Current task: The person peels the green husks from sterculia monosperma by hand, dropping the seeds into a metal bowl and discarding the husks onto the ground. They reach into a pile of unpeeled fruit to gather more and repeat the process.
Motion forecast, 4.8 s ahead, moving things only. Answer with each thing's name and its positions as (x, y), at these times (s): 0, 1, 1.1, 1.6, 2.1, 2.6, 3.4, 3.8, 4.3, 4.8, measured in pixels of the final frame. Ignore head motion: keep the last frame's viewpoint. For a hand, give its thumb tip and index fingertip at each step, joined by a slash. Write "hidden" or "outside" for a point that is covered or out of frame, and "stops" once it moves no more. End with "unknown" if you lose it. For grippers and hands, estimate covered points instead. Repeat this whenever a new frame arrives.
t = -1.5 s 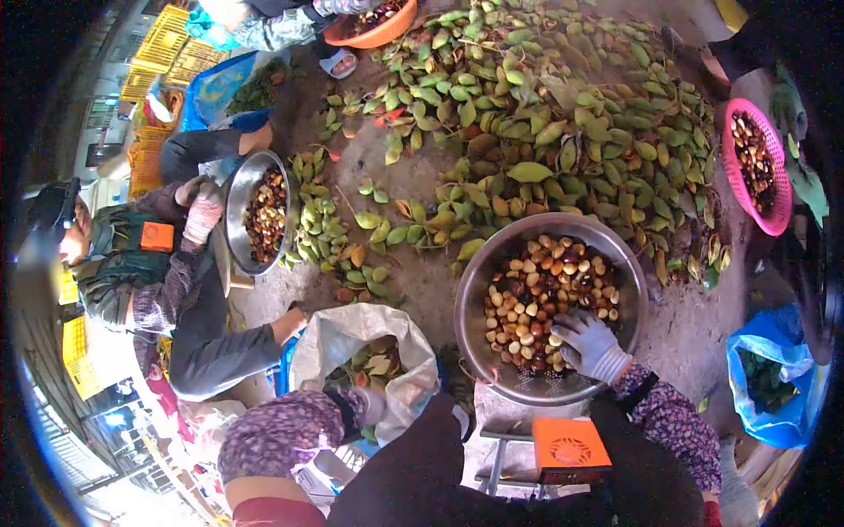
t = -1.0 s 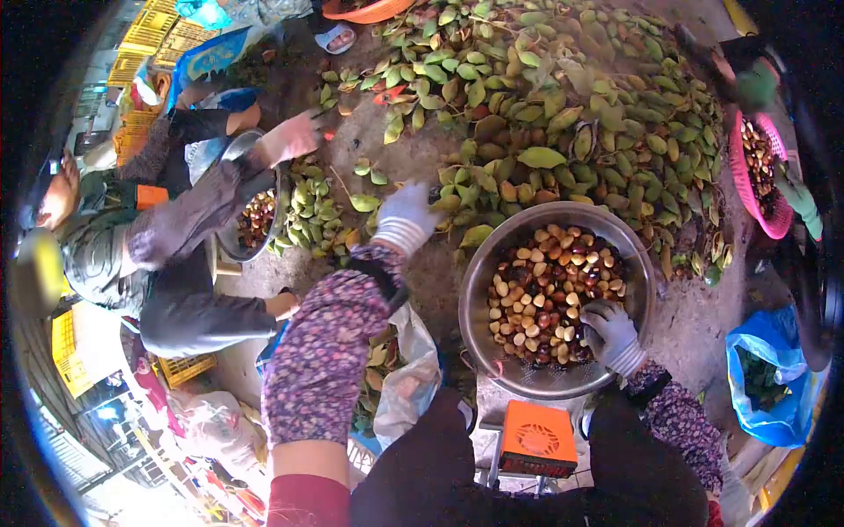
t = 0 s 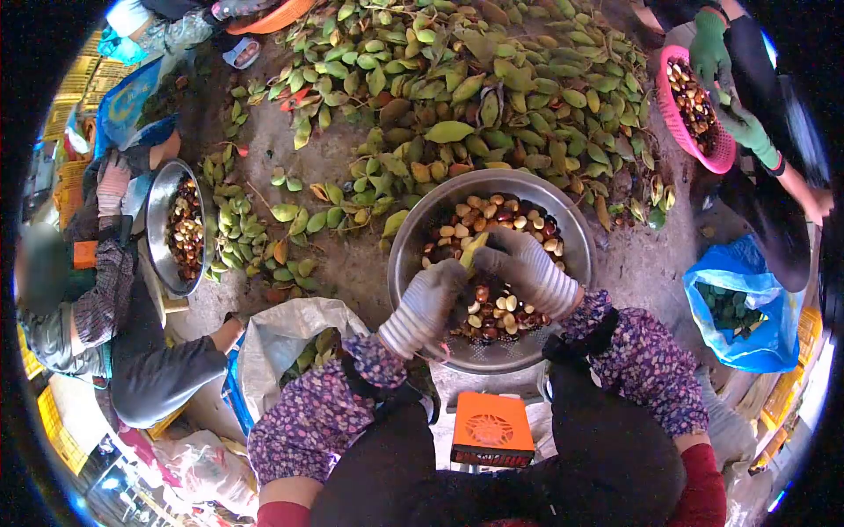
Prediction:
yellow-green sterculia pod: (472, 250) (483, 249) (484, 251) (487, 257) (475, 263) (468, 285) hidden hidden hidden hidden
yellowish sterculia pod sprig: hidden hidden hidden hidden hidden (394, 174) (403, 167) (402, 193) (472, 255) (461, 287)
left hand: (462, 274)/(475, 273) (473, 270)/(488, 284) (470, 270)/(484, 281) (481, 275)/(489, 272) (451, 254)/(457, 268) (451, 256)/(457, 246) (393, 164)/(386, 155) (407, 201)/(413, 186) (474, 250)/(480, 246) (451, 280)/(454, 283)
right hand: (475, 260)/(470, 255) (495, 240)/(484, 247) (498, 243)/(487, 248) (500, 239)/(487, 246) (478, 277)/(480, 249) (462, 298)/(469, 268) (577, 247)/(584, 217) (573, 262)/(582, 230) (487, 250)/(486, 240) (476, 305)/(472, 271)

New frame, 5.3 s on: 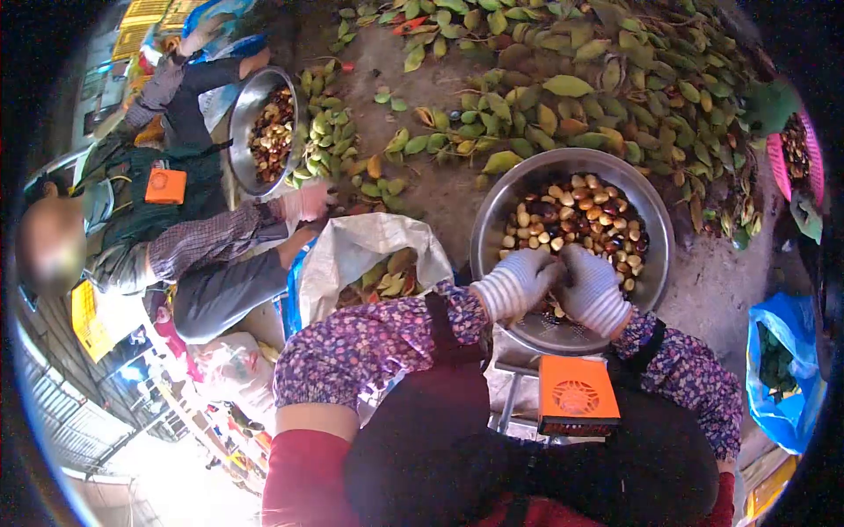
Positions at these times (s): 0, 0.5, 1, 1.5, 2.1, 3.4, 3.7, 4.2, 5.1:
left hand: (560, 266)/(551, 266) (380, 312)/(372, 304) (555, 129)/(534, 122) (545, 119)/(522, 105) (550, 106)/(544, 104) (603, 209)/(596, 205) (652, 228)/(642, 222) (666, 248)/(655, 242) (574, 91)/(565, 78)
right hand: (557, 280)/(567, 262) (598, 264)/(601, 244) (600, 263)/(601, 248) (609, 234)/(612, 225) (632, 208)/(633, 189) (608, 248)/(613, 227) (613, 255)/(615, 240) (616, 258)/(612, 245) (622, 258)/(621, 240)

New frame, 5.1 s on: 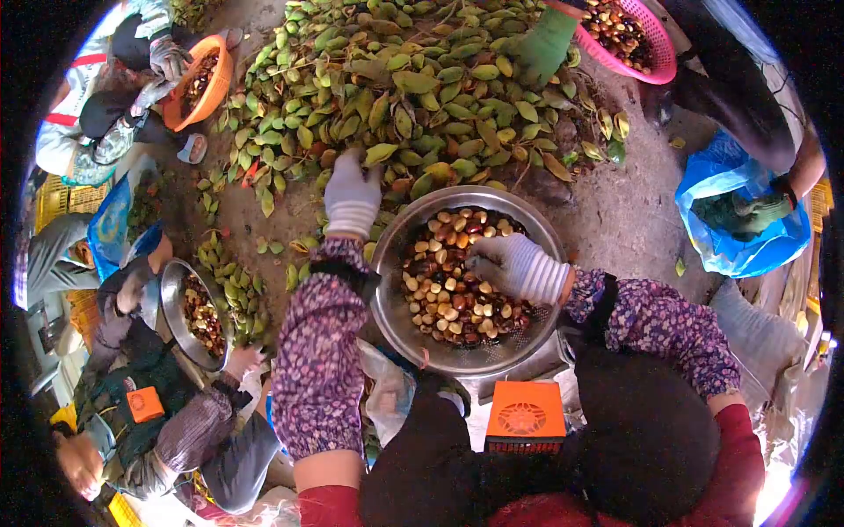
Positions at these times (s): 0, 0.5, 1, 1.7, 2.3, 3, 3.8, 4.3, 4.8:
long green sterculia pod: (380, 154) (405, 186) (461, 241) (477, 268) (468, 262) (429, 251) hidden hidden hidden
green and brown pod sprig: hidden hidden hidden hidden hidden hidden (384, 138) (440, 243) (427, 271)
left hand: (371, 166)/(360, 160) (410, 193)/(407, 184) (458, 235)/(465, 234) (462, 271)/(468, 266) (472, 286)/(456, 258) (412, 225)/(425, 228) (395, 148)/(377, 153) (446, 261)/(435, 250) (411, 261)/(419, 252)
right hand: (480, 273)/(473, 258) (471, 240)/(470, 220) (473, 262)/(476, 237) (490, 250)/(485, 246) (470, 265)/(470, 263) (491, 272)/(478, 273) (488, 233)/(485, 226) (451, 227)/(447, 210) (449, 269)/(441, 244)

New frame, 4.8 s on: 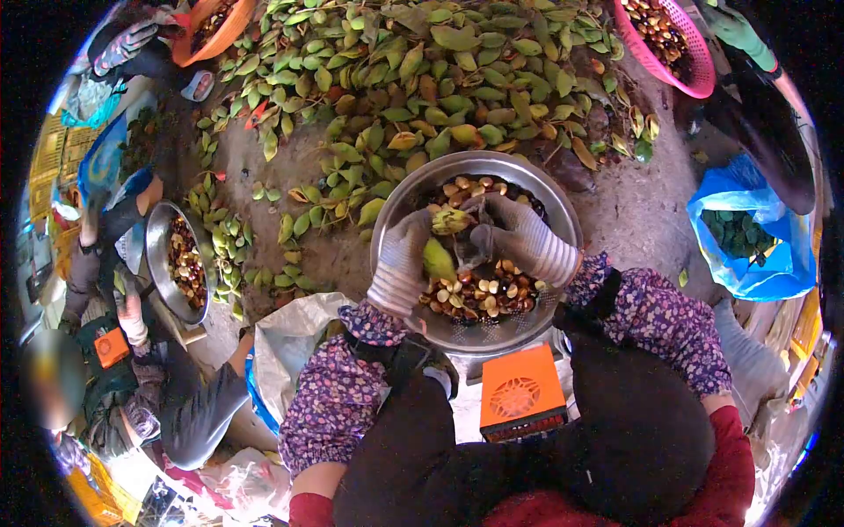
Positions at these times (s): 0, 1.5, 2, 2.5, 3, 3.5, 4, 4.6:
branched cluster of green pods: hidden (351, 164) (351, 164) (338, 168) (430, 227) (470, 236) (463, 245) (480, 229)
left hand: (430, 221)/(438, 214) (356, 438)/(352, 432) (348, 183)/(325, 161) (335, 178)/(314, 156) (389, 229)/(422, 201) (441, 238)/(457, 210) (442, 249)/(456, 214) (468, 249)/(477, 229)
right hand: (472, 236)/(465, 207) (537, 252)/(529, 235) (520, 260)/(515, 240) (514, 244)/(513, 236) (481, 218)/(476, 178) (509, 227)/(508, 169) (514, 233)/(502, 199) (517, 222)/(508, 201)

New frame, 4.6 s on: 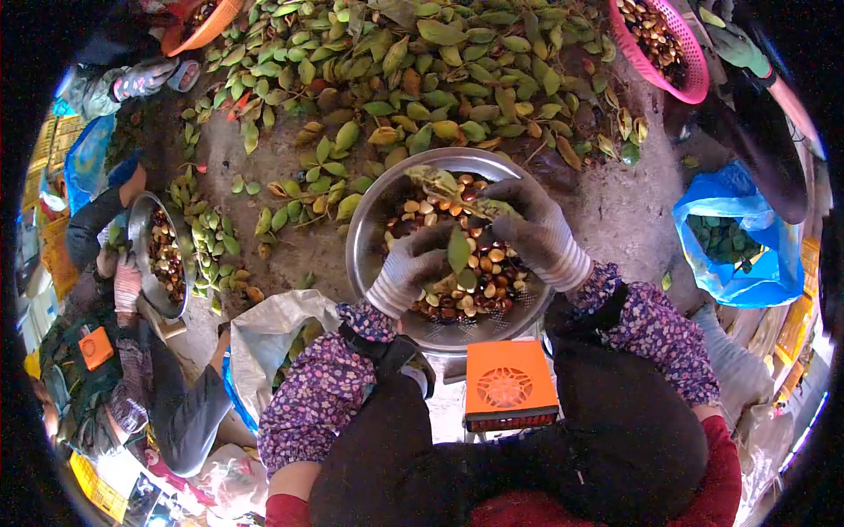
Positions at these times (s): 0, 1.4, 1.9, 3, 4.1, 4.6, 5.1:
branched cluster of green pods: (458, 229) (458, 242) (472, 247) (471, 245) (458, 271) (471, 249) (425, 262)
left hand: (445, 249)/(456, 228) (461, 239)/(456, 226) (474, 231)/(451, 213) (467, 258)/(453, 221) (444, 238)/(440, 229) (458, 261)/(454, 225) (409, 227)/(420, 217)
right hand: (496, 223)/(488, 201) (476, 231)/(476, 218) (482, 241)/(476, 224) (478, 233)/(473, 214) (481, 242)/(478, 215) (475, 268)/(467, 243) (492, 269)/(484, 264)

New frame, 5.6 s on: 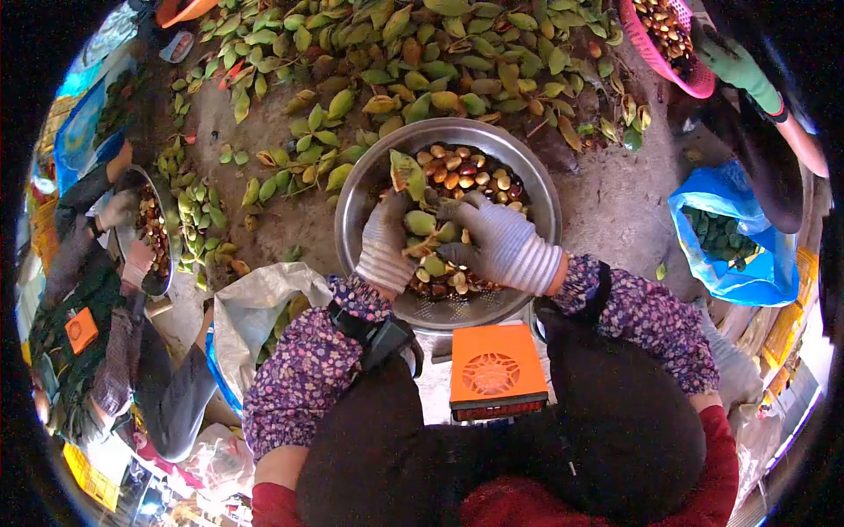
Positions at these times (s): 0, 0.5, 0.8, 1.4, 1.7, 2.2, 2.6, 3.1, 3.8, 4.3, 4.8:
branched cluster of green pods: (422, 224) (467, 216) (467, 213) (447, 210) (466, 219) (482, 234) (478, 247) (478, 235) (452, 233) (452, 240) (447, 223)
left hand: (399, 190)/(422, 184) (286, 224)/(310, 199) (285, 373)/(281, 366) (458, 220)/(458, 192) (461, 231)/(466, 213) (475, 237)/(472, 213) (473, 242)/(478, 219) (471, 228)/(473, 210) (426, 203)/(446, 210) (444, 212)/(456, 217) (416, 190)/(459, 186)
right hand: (457, 253)/(452, 221) (488, 244)/(486, 209) (491, 240)/(493, 207) (494, 216)/(491, 180) (457, 208)/(460, 209) (463, 212)/(473, 204) (470, 220)/(472, 214) (473, 193)/(475, 206) (472, 216)/(465, 174) (492, 212)/(477, 188) (467, 209)/(465, 197)

